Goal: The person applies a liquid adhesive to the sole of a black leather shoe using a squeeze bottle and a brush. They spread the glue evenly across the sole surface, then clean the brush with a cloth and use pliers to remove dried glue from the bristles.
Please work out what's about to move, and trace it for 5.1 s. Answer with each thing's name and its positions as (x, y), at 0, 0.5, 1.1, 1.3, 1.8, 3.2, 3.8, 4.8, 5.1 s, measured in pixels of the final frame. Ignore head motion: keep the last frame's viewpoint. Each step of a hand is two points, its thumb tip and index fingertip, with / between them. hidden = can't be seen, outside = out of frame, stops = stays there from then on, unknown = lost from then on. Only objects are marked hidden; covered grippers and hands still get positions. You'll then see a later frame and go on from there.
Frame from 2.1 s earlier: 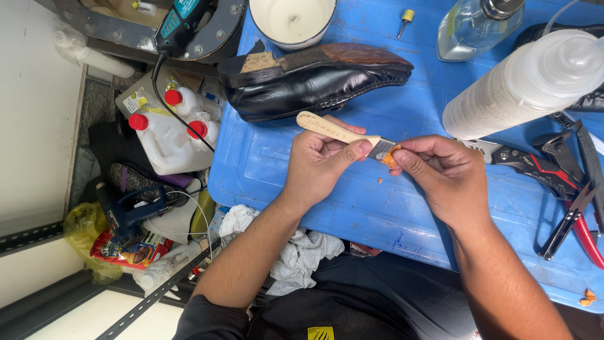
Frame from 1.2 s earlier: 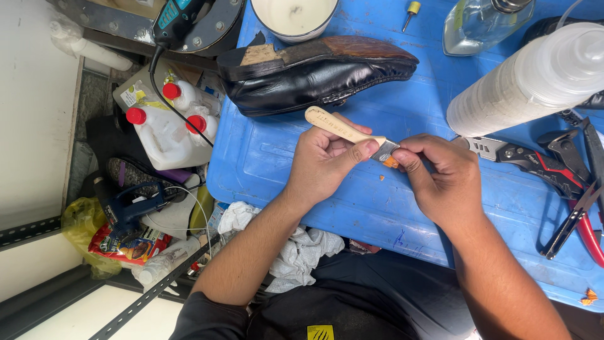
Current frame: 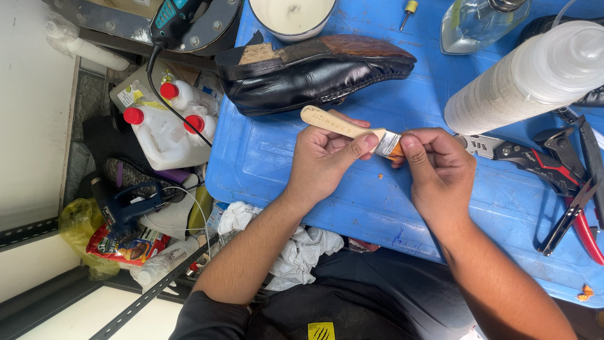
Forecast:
wooden-handled brush with orange bristles: (351, 131) (350, 134) (365, 161) (362, 157) (323, 140) (353, 148) (353, 149) (352, 154) (351, 155)
left hand: (368, 138)/(367, 126) (363, 138)/(359, 126) (359, 183)/(349, 171) (351, 175)/(352, 159) (331, 152)/(325, 126) (363, 160)/(357, 126) (364, 164)/(358, 128) (359, 156)/(355, 141) (369, 159)/(363, 146)
right hand: (406, 140)/(399, 142) (401, 142)/(392, 144) (408, 141)/(401, 138) (394, 151)/(392, 140) (342, 172)/(339, 161) (383, 154)/(396, 134) (382, 160)/(393, 152) (382, 153)/(379, 144) (382, 156)/(379, 152)

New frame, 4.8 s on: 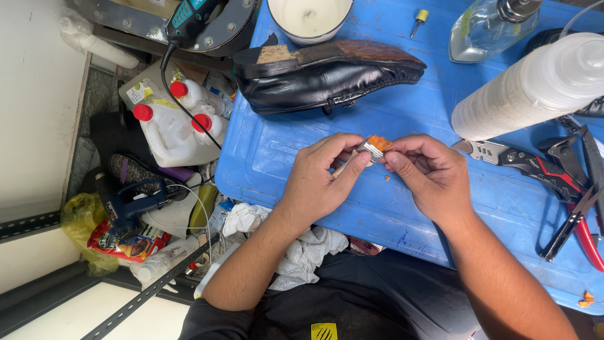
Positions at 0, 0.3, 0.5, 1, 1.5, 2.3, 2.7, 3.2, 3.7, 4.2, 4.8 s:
wooden-handled brush with orange bristles: (362, 156) (361, 156) (359, 155) (357, 153) (362, 153) (374, 153) (372, 156) (382, 162) (381, 165) (495, 173) (393, 149)
red-handled nipper pliers: (574, 194) (574, 194) (574, 194) (574, 194) (574, 194) (574, 194) (574, 194) (574, 194) (567, 174) (562, 176) (591, 188)
black and red utility knife: (519, 161) (519, 161) (519, 161) (519, 161) (519, 161) (519, 161) (519, 161) (519, 161) (514, 162) (531, 173) (429, 163)
slim black-handled knife: (569, 223) (569, 223) (569, 223) (569, 223) (569, 223) (569, 223) outside outside stops
flat gray metal file: (594, 168) (594, 168) (594, 168) (594, 168) (594, 168) (594, 168) outside (528, 171) stops
left hand: (370, 157)/(366, 143) (380, 161)/(374, 147) (383, 162)/(376, 147) (376, 161)/(371, 147) (377, 161)/(375, 147) (386, 166)/(382, 152) (388, 167)/(384, 152) (395, 178)/(393, 150) (395, 181)/(390, 158) (477, 187)/(488, 162) (414, 171)/(400, 137)
right hand: (391, 156)/(389, 147) (391, 159)/(388, 154) (391, 158)/(387, 153) (388, 158)/(388, 146) (399, 148)/(391, 144) (564, 215)/outside (595, 210)/outside (551, 196)/(596, 154) (543, 189)/(576, 174) (563, 194)/(570, 151) (557, 194)/(579, 163)

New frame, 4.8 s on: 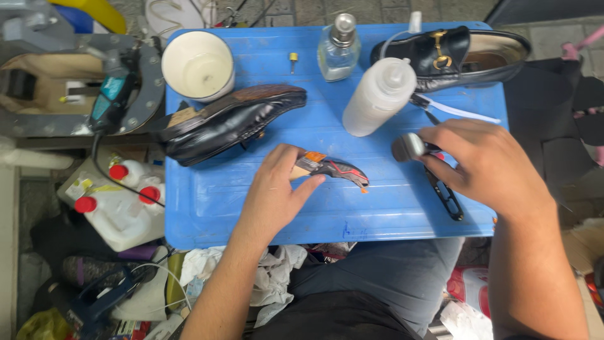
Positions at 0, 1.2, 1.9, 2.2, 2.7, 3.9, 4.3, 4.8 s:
wooden-handled brush with orange bristles: (302, 167) (269, 184) (270, 183) (270, 185) (271, 186) (267, 181) (265, 173) (264, 171)
red-handled nipper pliers: (430, 151) (285, 177) (286, 176) (288, 176) (289, 178) (287, 180) (286, 179) (291, 175)
black and red utility knife: (332, 169) (285, 200) stops
left hand: (324, 179)/(304, 156) (270, 173)/(268, 166) (270, 173)/(269, 164) (270, 175)/(271, 163) (271, 177)/(271, 162) (269, 175)/(269, 163) (267, 173)/(269, 161) (267, 172)/(268, 158)
right hand: (426, 162)/(424, 135) (311, 183)/(299, 155) (312, 183)/(297, 156) (313, 184)/(301, 158) (320, 185)/(299, 157) (329, 193)/(294, 153) (334, 202)/(292, 155) (335, 196)/(296, 157)

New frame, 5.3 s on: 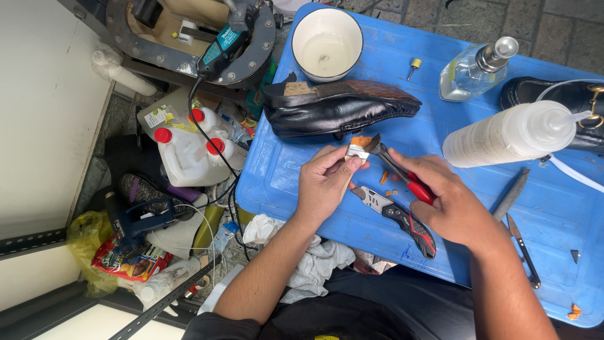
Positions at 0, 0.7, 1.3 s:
right hand: (415, 205)/(390, 149) (435, 214)/(417, 176) (440, 218)/(417, 180)

